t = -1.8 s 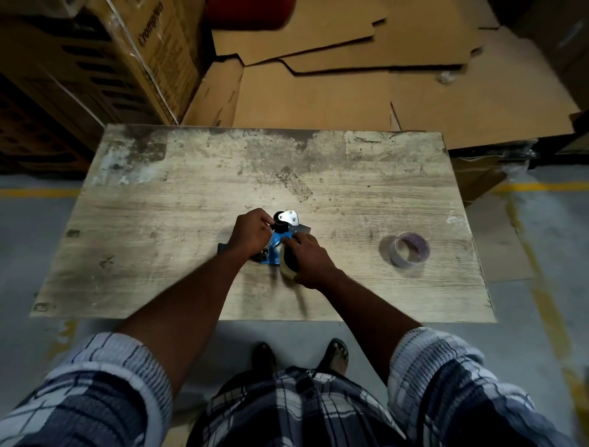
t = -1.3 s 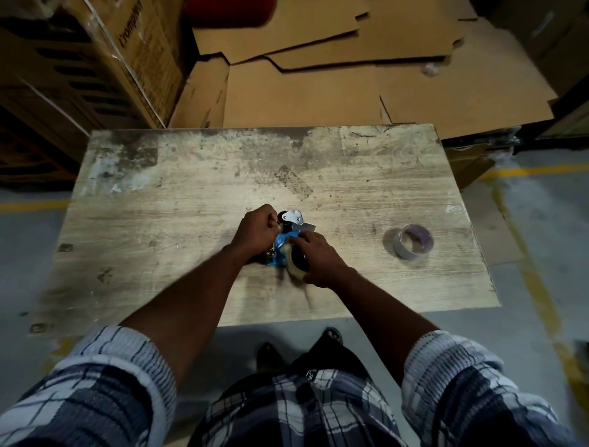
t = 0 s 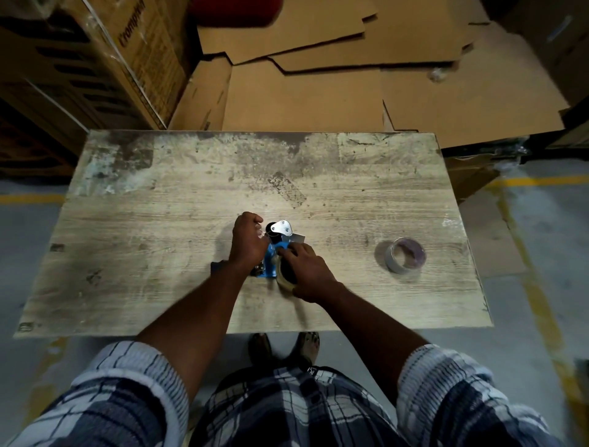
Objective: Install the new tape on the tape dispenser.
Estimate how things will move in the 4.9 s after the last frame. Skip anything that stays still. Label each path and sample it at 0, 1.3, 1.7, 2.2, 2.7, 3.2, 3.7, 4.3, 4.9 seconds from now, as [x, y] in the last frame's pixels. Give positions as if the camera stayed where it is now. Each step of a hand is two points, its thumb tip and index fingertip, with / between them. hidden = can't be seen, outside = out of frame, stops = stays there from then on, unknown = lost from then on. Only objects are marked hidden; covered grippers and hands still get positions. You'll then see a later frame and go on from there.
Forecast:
blue tape dispenser: [271, 254] [266, 262] [264, 263] [263, 263] [260, 264] [260, 265] [261, 264] [263, 262] [261, 256]
full roll of clear tape: [290, 271] [290, 269] [290, 270] [290, 270] [289, 270] [289, 271] [291, 271] [290, 273] [302, 256]
left hand: [265, 238]/[260, 224] [254, 246]/[245, 236] [256, 254]/[250, 237] [242, 238]/[238, 231] [249, 244]/[242, 253] [242, 244]/[240, 247] [237, 243]/[241, 243] [229, 240]/[235, 235] [221, 249]/[228, 243]
right hand: [293, 288]/[282, 248] [287, 290]/[284, 248] [287, 288]/[283, 249] [288, 287]/[283, 247] [287, 289]/[283, 248] [289, 288]/[282, 249] [291, 290]/[283, 249] [302, 295]/[279, 254] [241, 269]/[270, 239]

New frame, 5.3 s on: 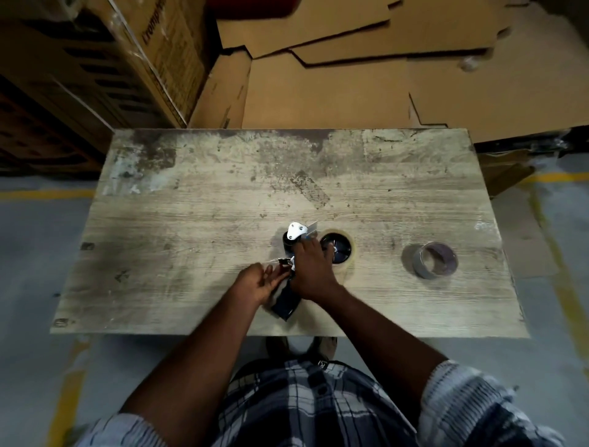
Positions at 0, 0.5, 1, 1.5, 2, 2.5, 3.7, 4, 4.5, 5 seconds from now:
blue tape dispenser: [294, 260] [295, 258] [293, 260] [291, 263] [292, 261] [290, 262] [296, 266] [296, 270] [307, 277] [339, 271]
full roll of clear tape: [336, 248] [335, 250] [326, 244] [323, 243] [323, 243] [324, 241] [324, 245] [317, 243] [324, 243] [357, 232]
left hand: [262, 274]/[272, 268] [260, 249]/[263, 251] [250, 254]/[259, 246] [242, 261]/[244, 253] [229, 252]/[228, 245] [237, 242]/[239, 239] [251, 228]/[244, 222] [285, 219]/[279, 220] [258, 223]/[255, 220] [350, 280]/[354, 285]
right hand: [291, 276]/[296, 246] [287, 281]/[294, 255] [292, 288]/[286, 254] [292, 281]/[296, 264] [291, 278]/[294, 263] [279, 260]/[294, 247] [291, 285]/[289, 293] [293, 294]/[295, 299] [308, 299]/[312, 302] [338, 287]/[334, 288]

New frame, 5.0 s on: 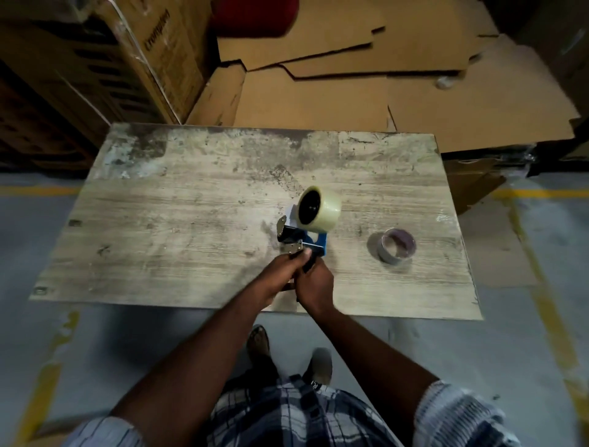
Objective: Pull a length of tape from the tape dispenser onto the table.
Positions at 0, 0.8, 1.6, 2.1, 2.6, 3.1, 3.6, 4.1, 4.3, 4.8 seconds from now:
blue tape dispenser: [302, 244] [279, 265] [273, 268] [266, 282] [266, 293] [266, 289] [266, 288] [267, 288] [264, 306] [259, 352]
full roll of clear tape: [318, 208] [285, 231] [276, 233] [267, 246] [266, 260] [267, 254] [267, 253] [267, 253] [263, 271] [257, 315]
left hand: [309, 250]/[315, 258] [284, 282]/[289, 280] [271, 279]/[280, 288] [263, 292]/[272, 303] [263, 309]/[273, 313] [263, 303]/[271, 306] [262, 302]/[271, 313] [265, 301]/[272, 320] [261, 322]/[268, 338] [256, 370]/[263, 381]
right hand: [300, 259]/[298, 261] [302, 261]/[296, 268] [293, 264]/[290, 236] [288, 281]/[282, 244] [288, 284]/[280, 248] [290, 288]/[284, 248] [291, 281]/[284, 232] [296, 290]/[279, 251] [297, 292]/[276, 250] [297, 294]/[275, 250]

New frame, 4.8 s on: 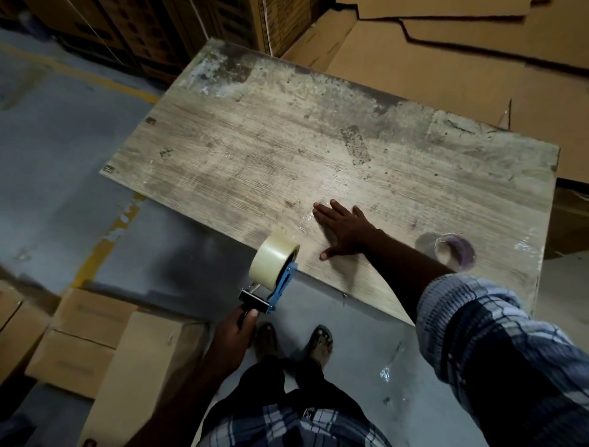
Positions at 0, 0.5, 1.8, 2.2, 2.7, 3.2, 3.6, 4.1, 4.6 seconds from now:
blue tape dispenser: [262, 295] [254, 318] [258, 317] [238, 357] [234, 309] [267, 252] [321, 232] [332, 213] [345, 186]
full roll of clear tape: [273, 261] [262, 285] [268, 287] [249, 327] [245, 276] [307, 238] [361, 232] [368, 223] [374, 203]
left hand: [253, 309]/[256, 322] [247, 331]/[251, 343] [252, 328]/[255, 338] [229, 368]/[234, 384] [228, 327]/[231, 343] [265, 279]/[252, 266] [318, 254]/[304, 237] [323, 234]/[314, 217] [328, 199]/[327, 182]
right hand: [320, 260]/[315, 209] [320, 259]/[315, 208] [319, 261]/[315, 209] [318, 260]/[315, 208] [317, 261]/[326, 203] [328, 270]/[345, 231] [357, 271]/[360, 236] [358, 244]/[382, 224] [353, 212]/[381, 199]

